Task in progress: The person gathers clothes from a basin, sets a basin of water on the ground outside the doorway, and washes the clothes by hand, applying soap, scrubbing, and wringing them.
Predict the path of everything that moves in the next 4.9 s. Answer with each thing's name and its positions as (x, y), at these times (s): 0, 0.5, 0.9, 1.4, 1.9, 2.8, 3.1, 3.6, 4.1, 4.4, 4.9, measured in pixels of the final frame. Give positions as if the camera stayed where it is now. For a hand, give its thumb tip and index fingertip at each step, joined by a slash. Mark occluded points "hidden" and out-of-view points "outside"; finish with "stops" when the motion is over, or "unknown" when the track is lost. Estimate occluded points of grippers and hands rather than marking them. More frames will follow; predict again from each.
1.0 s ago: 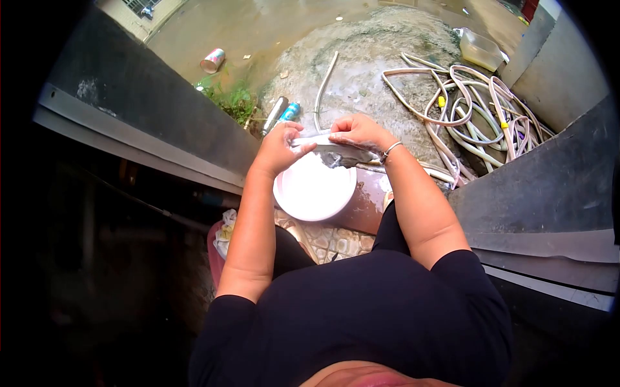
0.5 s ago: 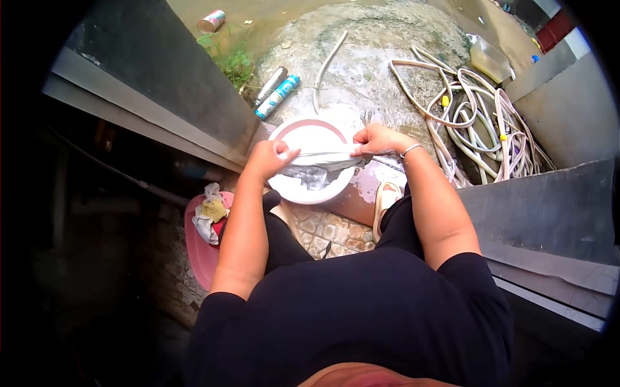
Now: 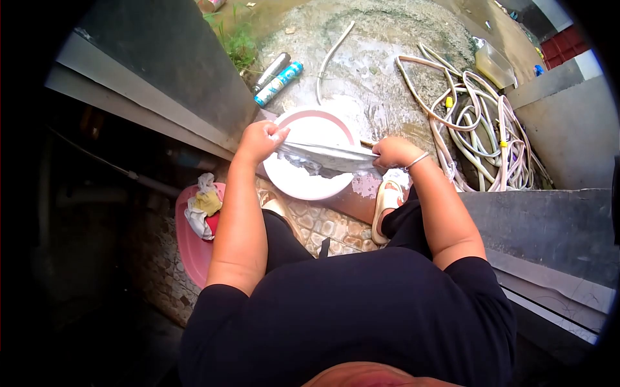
small wet gray garment: (325, 158) (336, 133) (336, 132) (331, 138) (328, 146) (334, 156) (338, 158) (340, 160) (338, 156) (346, 150) (332, 143)
left hand: (287, 132)/(274, 141) (289, 139)/(279, 142) (285, 133)/(276, 132) (277, 130)/(278, 126) (275, 129)/(280, 128) (293, 138)/(286, 132) (299, 152)/(292, 145) (300, 156)/(290, 153) (300, 140)/(293, 141) (335, 137)/(336, 127) (330, 136)/(341, 121)
right hand: (377, 166)/(379, 160) (389, 137)/(391, 130) (389, 124)/(390, 122) (379, 133)/(386, 132) (371, 148)/(383, 152) (368, 158)/(374, 150) (369, 154)/(373, 149) (368, 156)/(371, 152) (359, 156)/(362, 153) (348, 131)/(340, 145) (352, 127)/(339, 133)

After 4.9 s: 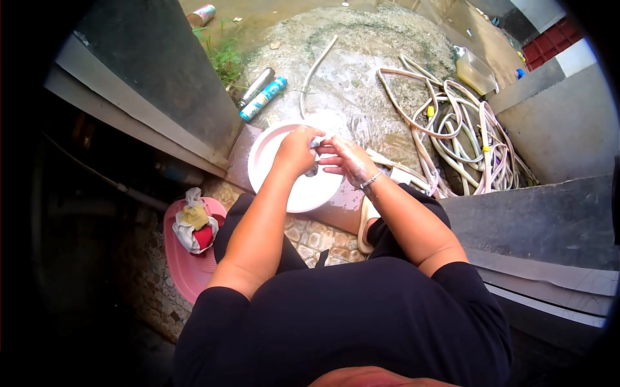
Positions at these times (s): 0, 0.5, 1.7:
small wet gray garment: (315, 155) (377, 125) (438, 124)
left hand: (313, 148)/(323, 133) (408, 163)/(403, 156) (458, 109)/(444, 102)
right hand: (333, 138)/(321, 145) (383, 115)/(367, 115) (452, 108)/(433, 100)

